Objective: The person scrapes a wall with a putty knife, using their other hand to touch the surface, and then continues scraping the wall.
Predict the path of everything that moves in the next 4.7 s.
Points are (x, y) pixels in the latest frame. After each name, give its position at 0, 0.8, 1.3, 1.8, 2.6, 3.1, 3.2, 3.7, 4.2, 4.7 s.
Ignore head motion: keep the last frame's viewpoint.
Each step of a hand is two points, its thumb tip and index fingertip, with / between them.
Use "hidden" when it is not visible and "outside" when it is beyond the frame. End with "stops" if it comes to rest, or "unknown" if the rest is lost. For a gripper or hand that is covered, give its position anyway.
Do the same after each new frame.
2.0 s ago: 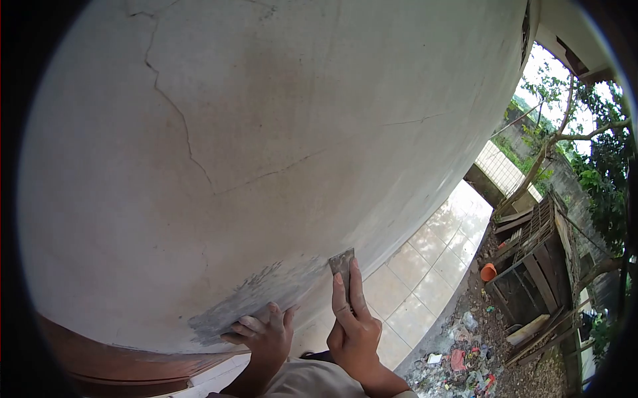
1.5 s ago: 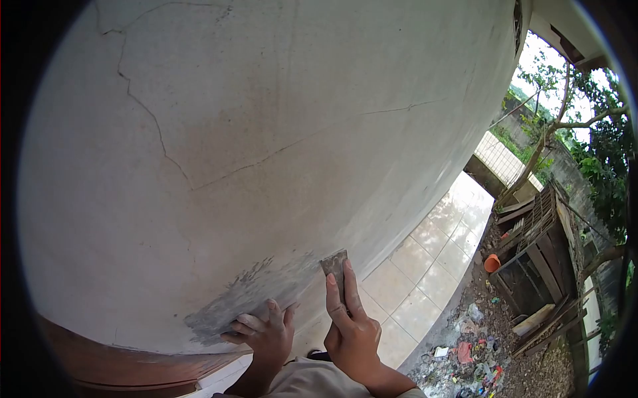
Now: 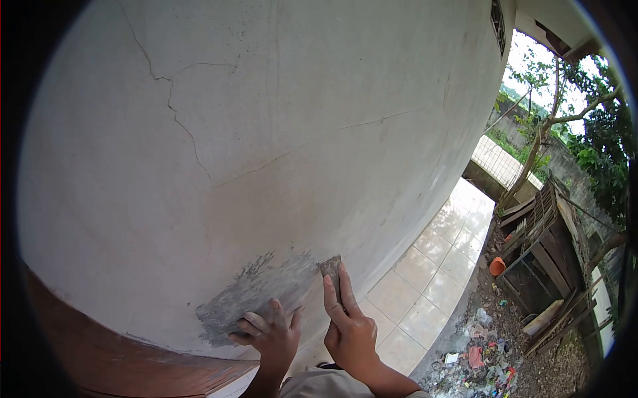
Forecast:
left hand: (298, 308)/(272, 297) (299, 308)/(271, 297) (296, 338)/(266, 322) (299, 336)/(269, 308) (299, 330)/(274, 304) (299, 329)/(271, 303) (298, 328)/(270, 303) (297, 327)/(265, 304) (297, 327)/(264, 303) (295, 325)/(260, 302)

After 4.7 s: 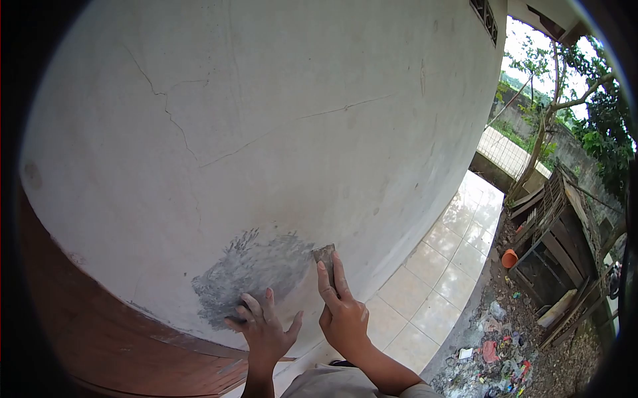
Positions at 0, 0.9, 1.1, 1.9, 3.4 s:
metal putty knife: (327, 265) (322, 262) (339, 268) (378, 285) (309, 282)
left hand: (297, 314)/(263, 292) (295, 312)/(253, 289) (299, 314)/(263, 299) (392, 293)/(380, 284) (340, 289)/(307, 279)
right hand: (335, 303)/(320, 265) (329, 301)/(318, 263) (342, 301)/(336, 266) (396, 286)/(402, 244) unknown

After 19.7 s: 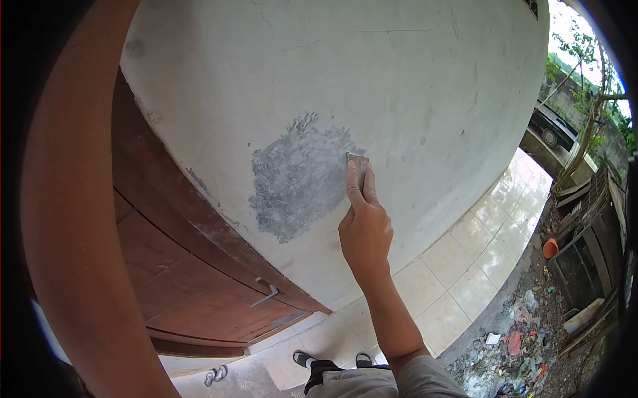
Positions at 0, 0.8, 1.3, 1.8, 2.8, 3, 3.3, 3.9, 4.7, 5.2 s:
metal putty knife: hidden hidden hidden (399, 196) (373, 260) (370, 214) (370, 192) (370, 189) (369, 195) (371, 189)

